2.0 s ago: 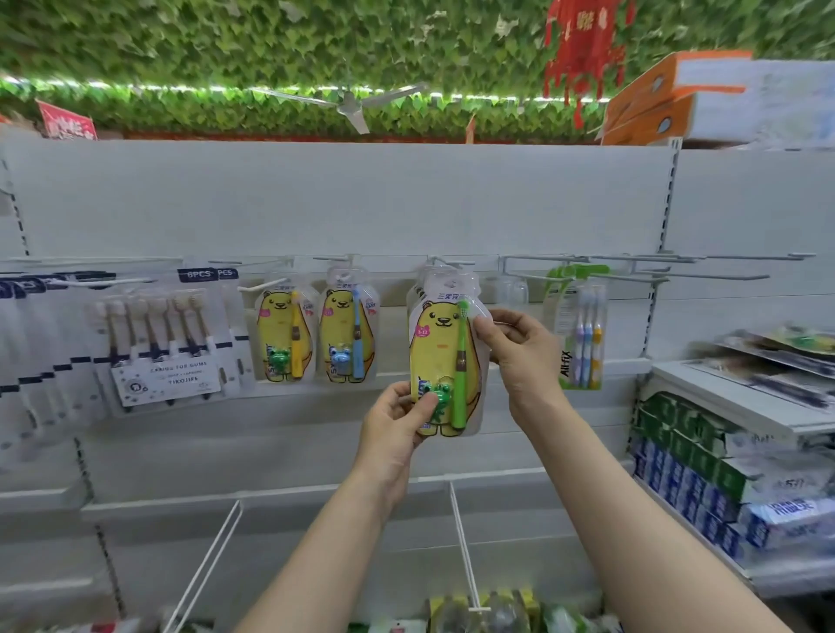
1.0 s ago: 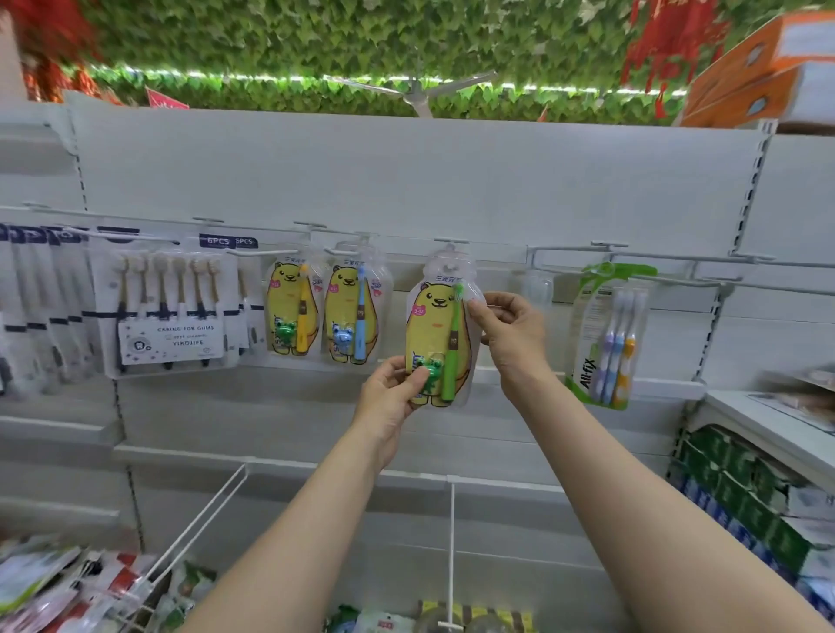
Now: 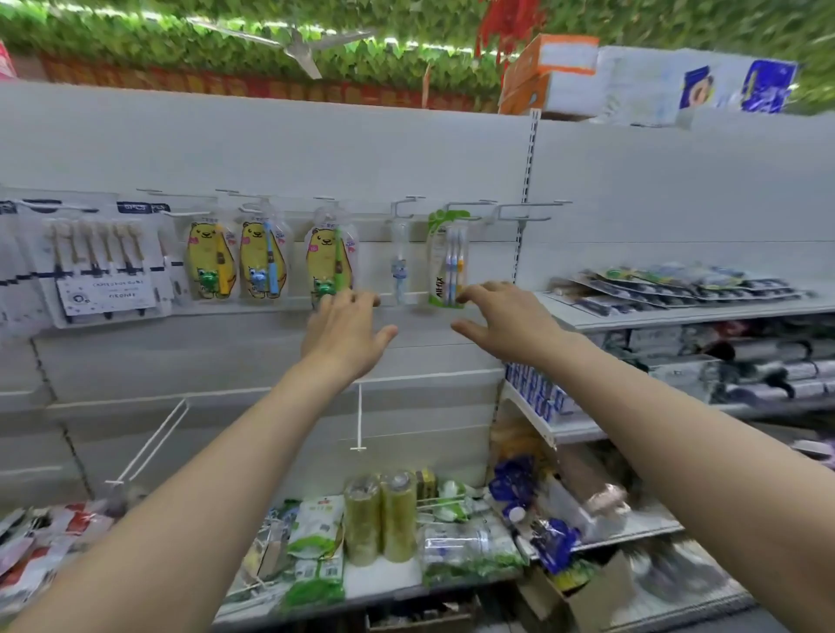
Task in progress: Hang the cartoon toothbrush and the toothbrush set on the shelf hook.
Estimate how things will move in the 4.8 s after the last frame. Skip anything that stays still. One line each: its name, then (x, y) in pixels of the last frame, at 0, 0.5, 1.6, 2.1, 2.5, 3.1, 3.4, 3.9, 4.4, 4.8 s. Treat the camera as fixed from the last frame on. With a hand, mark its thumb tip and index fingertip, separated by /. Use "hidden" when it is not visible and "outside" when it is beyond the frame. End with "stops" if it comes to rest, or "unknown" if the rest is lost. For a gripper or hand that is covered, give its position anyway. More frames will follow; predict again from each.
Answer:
bear-card blue toothbrush pack: hidden hidden (726, 271) (726, 271) (721, 270) (740, 249) (757, 240) (776, 237) (763, 238) (714, 241)
single toothbrush in clear case: hidden hidden (696, 269) (703, 265) (708, 263) (716, 259) (717, 252) (748, 246) (733, 252) (695, 263)
left hand: (394, 322)/(374, 296) (625, 318)/(596, 293) (765, 268)/(739, 264) (717, 266)/(679, 271) (717, 271)/(683, 266) (698, 263)/(678, 259) (701, 255)/(673, 254) (729, 262)/(724, 261) (728, 277)/(700, 273) (685, 296)/(663, 280)
right hand: (453, 320)/(460, 295) (677, 317)/(679, 296) (815, 267)/(812, 261) (743, 261)/(736, 263) (724, 269)/(722, 257) (743, 255)/(740, 251) (761, 248)/(759, 242) (778, 250)/(775, 244) (769, 253)/(759, 246) (720, 258)/(711, 250)

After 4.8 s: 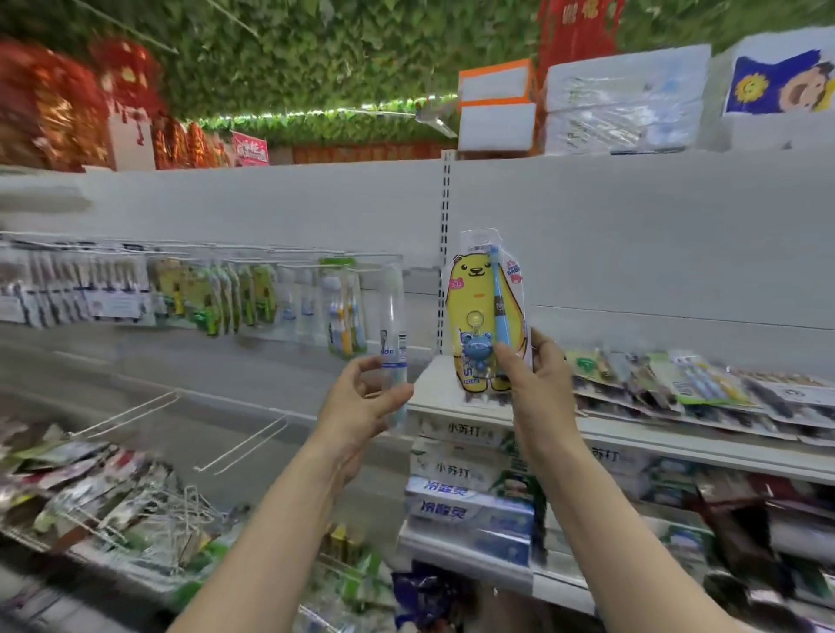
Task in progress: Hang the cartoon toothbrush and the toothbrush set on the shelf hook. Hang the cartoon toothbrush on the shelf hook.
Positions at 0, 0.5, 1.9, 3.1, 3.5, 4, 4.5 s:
bear-card blue toothbrush pack: (487, 316) (348, 295) (226, 316) (242, 316) (253, 314) (242, 315) (160, 318)
single toothbrush in clear case: (393, 342) (281, 323) (198, 310) (257, 305) (280, 305) (273, 305) hidden
left hand: (413, 389)/(391, 360) (298, 362)/(284, 339) (214, 334)/(218, 328) (261, 326)/(269, 320) (283, 322)/(290, 318) (268, 315)/(273, 317) (152, 289)/(179, 299)
right hand: (496, 343)/(510, 329) (357, 323)/(369, 310) (239, 351)/(255, 339) (254, 348)/(271, 337) (262, 345)/(285, 337) (252, 347)/(274, 338) (186, 354)/(203, 342)

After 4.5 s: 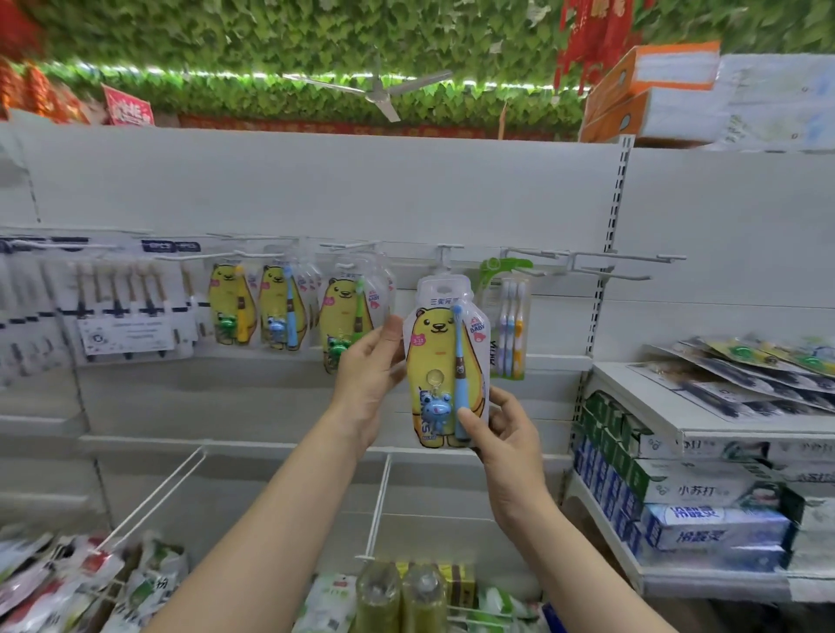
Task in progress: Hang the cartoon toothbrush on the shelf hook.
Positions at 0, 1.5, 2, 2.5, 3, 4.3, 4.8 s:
bear-card blue toothbrush pack: (446, 364) (245, 313) (265, 302) (266, 302) (257, 307) hidden hidden
left hand: (403, 318)/(420, 328) (235, 288)/(236, 290) (257, 284)/(255, 283) (254, 289)/(252, 290) (266, 383)/(247, 353) outside outside
right hand: (458, 411)/(469, 389) (272, 348)/(277, 344) (289, 334)/(293, 331) (286, 334)/(292, 332) (305, 381)/(325, 364) outside outside

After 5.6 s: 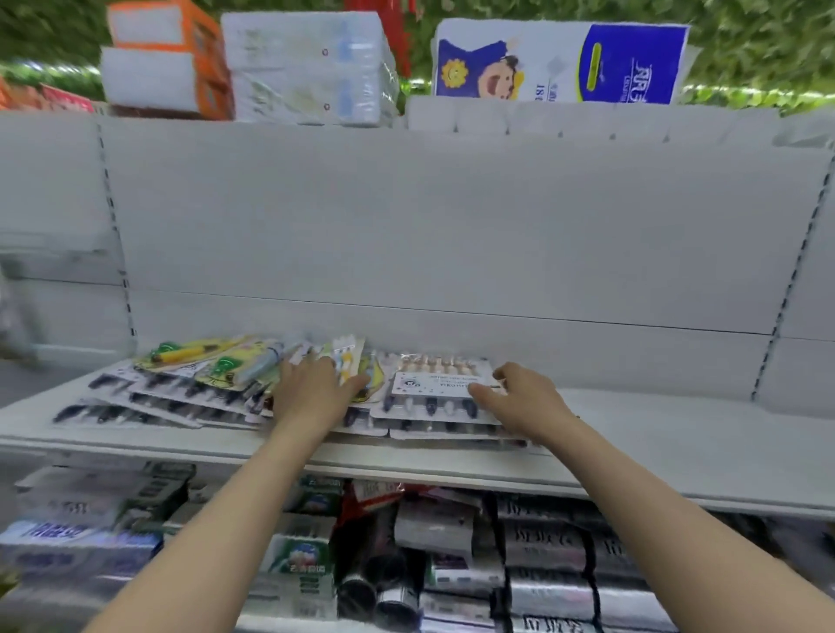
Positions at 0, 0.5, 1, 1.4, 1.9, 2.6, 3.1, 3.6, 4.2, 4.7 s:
green All-fix three-toothbrush pack: (346, 358) (346, 358) (346, 358) (334, 369) (351, 356) (405, 315) (422, 318) (420, 396) (95, 540) outside
pink and black single toothbrush pack: hidden (301, 357) (301, 357) (301, 357) (303, 359) (292, 337) (293, 318) (260, 387) outside outside
left hand: (369, 370)/(334, 379) (372, 377)/(338, 361) (322, 347)/(314, 349) (303, 371)/(283, 361) (296, 370)/(277, 378) (281, 342)/(281, 366) (288, 347)/(281, 335) (251, 464)/(246, 440) outside outside
right hand: (470, 383)/(496, 372) (444, 384)/(492, 371) (354, 354)/(386, 342) (321, 373)/(371, 358) (358, 360)/(365, 357) (410, 335)/(415, 329) (431, 350)/(429, 338) (429, 458)/(427, 440) outside/(111, 606) outside

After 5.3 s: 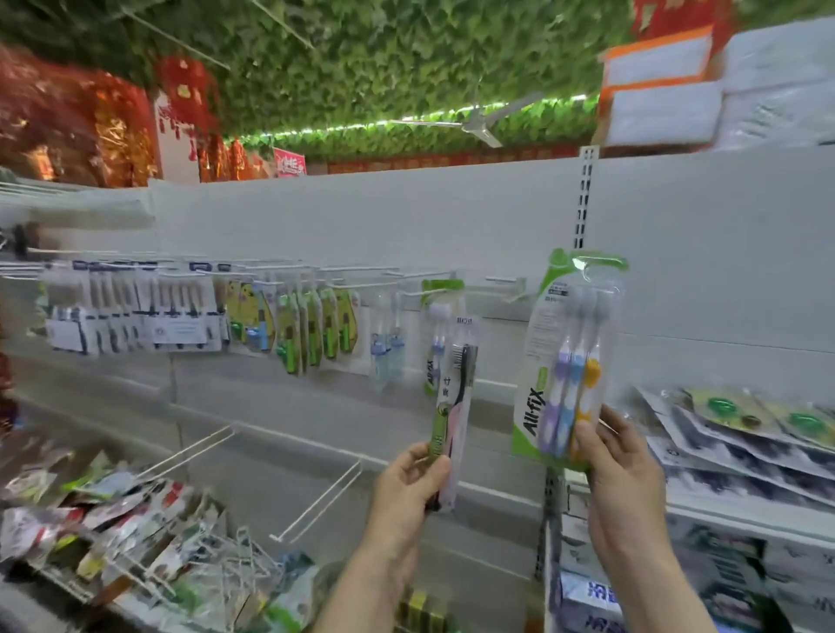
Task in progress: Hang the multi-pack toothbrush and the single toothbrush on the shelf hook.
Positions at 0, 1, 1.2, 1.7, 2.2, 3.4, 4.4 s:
green All-fix three-toothbrush pack: (568, 359) (601, 329) (599, 324) (604, 333) (565, 353) (392, 371) (424, 350)
pink and black single toothbrush pack: (453, 407) (506, 352) (509, 347) stops
left hand: (448, 464)/(444, 450) (502, 391)/(497, 384) (507, 380)/(501, 373) (512, 376)/(508, 367) (473, 345)/(478, 344) (390, 332)/(380, 309) (422, 318)/(414, 312)
right hand: (577, 422)/(587, 408) (599, 384)/(612, 368) (599, 377)/(610, 360) (610, 386)/(619, 367) (552, 418)/(567, 399) (381, 411)/(390, 396) (423, 390)/(433, 378)

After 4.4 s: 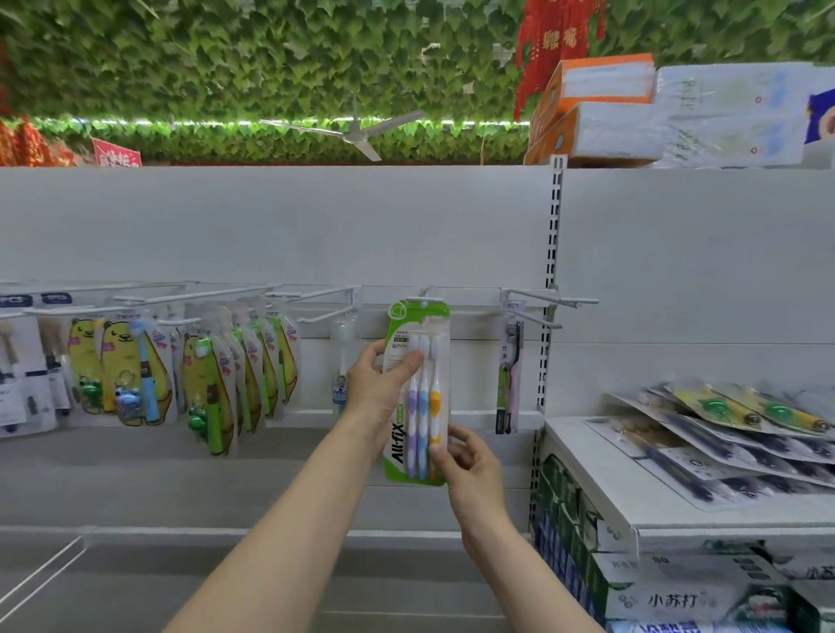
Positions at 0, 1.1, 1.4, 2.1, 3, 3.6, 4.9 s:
green All-fix three-toothbrush pack: (417, 392) (418, 380) (411, 372) stops
left hand: (424, 352)/(407, 345) (424, 362)/(400, 352) (462, 432)/(419, 399) outside outside outside outside
right hand: (430, 445)/(437, 426) (444, 432)/(449, 417) (525, 434)/(526, 416) outside outside outside outside

